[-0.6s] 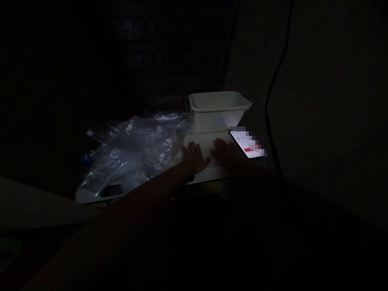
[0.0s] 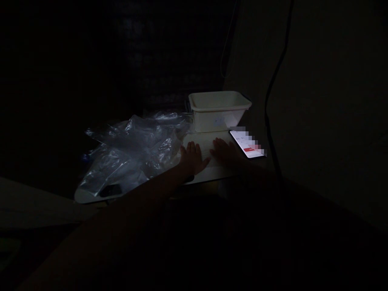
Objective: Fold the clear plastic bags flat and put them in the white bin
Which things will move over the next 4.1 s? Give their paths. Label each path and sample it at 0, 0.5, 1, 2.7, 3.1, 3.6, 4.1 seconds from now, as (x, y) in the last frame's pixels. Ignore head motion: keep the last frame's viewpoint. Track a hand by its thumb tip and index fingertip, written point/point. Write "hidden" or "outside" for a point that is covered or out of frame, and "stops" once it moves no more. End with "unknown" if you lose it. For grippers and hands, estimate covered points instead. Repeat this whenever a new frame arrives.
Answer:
clear plastic bag: (209, 156) (209, 156) (208, 156) (212, 141) (199, 140) (198, 145) (199, 134)
right hand: (213, 153)/(210, 146) (214, 154)/(211, 146) (217, 147)/(213, 138) unknown

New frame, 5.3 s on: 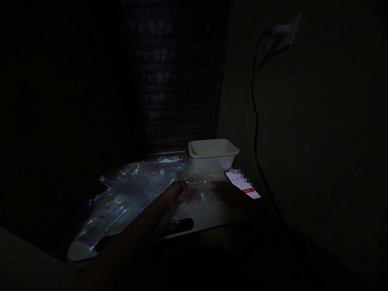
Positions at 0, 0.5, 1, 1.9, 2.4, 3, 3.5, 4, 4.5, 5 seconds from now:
clear plastic bag: (199, 192) (200, 197) (205, 193) (199, 195) (198, 197) (199, 197) (202, 197) (204, 196) (206, 197) (203, 195)
left hand: (189, 190)/(190, 185) (188, 188)/(192, 185) (190, 191)/(194, 185) (201, 205)/(198, 190) (201, 207)/(198, 190) (201, 207)/(198, 192) (204, 208)/(197, 191) unknown
right hand: (216, 185)/(212, 183) (218, 192)/(216, 189) (221, 185)/(217, 182) (196, 197)/(195, 188) (194, 202)/(194, 190) (195, 201)/(195, 191) (205, 201)/(204, 192) (216, 202)/(211, 196) (221, 197)/(218, 192) (208, 189)/(207, 188)

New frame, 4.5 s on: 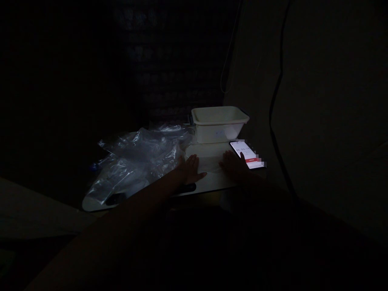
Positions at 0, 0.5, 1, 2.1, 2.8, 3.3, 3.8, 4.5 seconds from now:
clear plastic bag: (208, 165) (205, 163) (205, 166) (203, 152) (203, 149) (202, 156) (206, 158) (202, 165)
left hand: (206, 173)/(199, 159) (204, 167)/(199, 160) (200, 163)/(196, 165) (198, 152)/(198, 151) (198, 153)/(196, 152) (194, 155)/(199, 151) (196, 154)/(199, 152) (204, 169)/(203, 158)
right hand: (222, 165)/(220, 161) (210, 158)/(209, 157) (209, 157)/(208, 157) (209, 144)/(204, 151) (206, 154)/(212, 157) (208, 157)/(206, 154) (217, 149)/(211, 148) (200, 165)/(200, 159)

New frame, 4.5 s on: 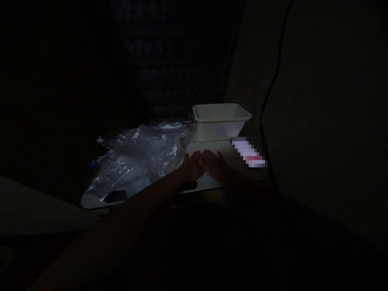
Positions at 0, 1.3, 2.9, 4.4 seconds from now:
left hand: (205, 166)/(204, 155) (205, 168)/(203, 156) (200, 163)/(199, 163) (204, 166)/(200, 154)
right hand: (201, 163)/(200, 157) (200, 164)/(201, 157) (211, 159)/(209, 160) (205, 166)/(199, 156)

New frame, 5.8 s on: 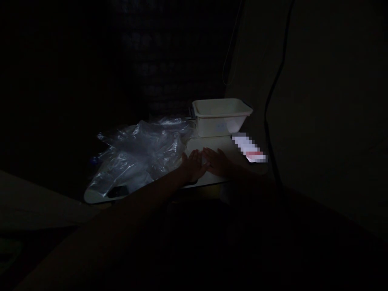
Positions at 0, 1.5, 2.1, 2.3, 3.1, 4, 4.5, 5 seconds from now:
clear plastic bag: (205, 162) (208, 156) (209, 155) (209, 155) (207, 153) (207, 146) (219, 110) (216, 102)
left hand: (208, 164)/(202, 154) (206, 165)/(201, 154) (202, 164)/(201, 156) (201, 165)/(199, 161) (199, 149)/(198, 151) (200, 145)/(198, 147) (190, 114)/(188, 118) (199, 116)/(191, 113)
right hand: (205, 166)/(201, 154) (218, 155)/(212, 147) (220, 156)/(215, 147) (221, 156)/(216, 147) (216, 146)/(212, 147) (214, 147)/(217, 148) (226, 112)/(229, 113) (223, 103)/(224, 102)

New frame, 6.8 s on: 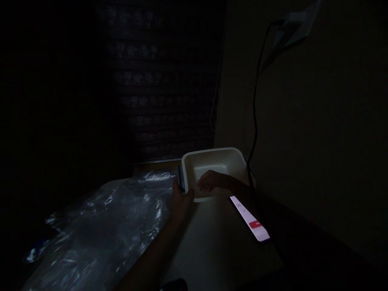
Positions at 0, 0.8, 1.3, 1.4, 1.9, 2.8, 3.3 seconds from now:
clear plastic bag: hidden hidden hidden hidden (181, 208) (185, 206) (186, 215)
left hand: (191, 189)/(179, 175) (189, 176)/(184, 173) (180, 188)/(183, 186) (184, 207)/(186, 207) (177, 224)/(177, 227) (184, 212)/(183, 210) (174, 217)/(178, 210)
right hand: (201, 184)/(203, 190) (220, 156)/(212, 160) (211, 176)/(200, 185) (200, 196)/(196, 202) (182, 224)/(182, 224) (188, 209)/(186, 217) (200, 209)/(196, 216)

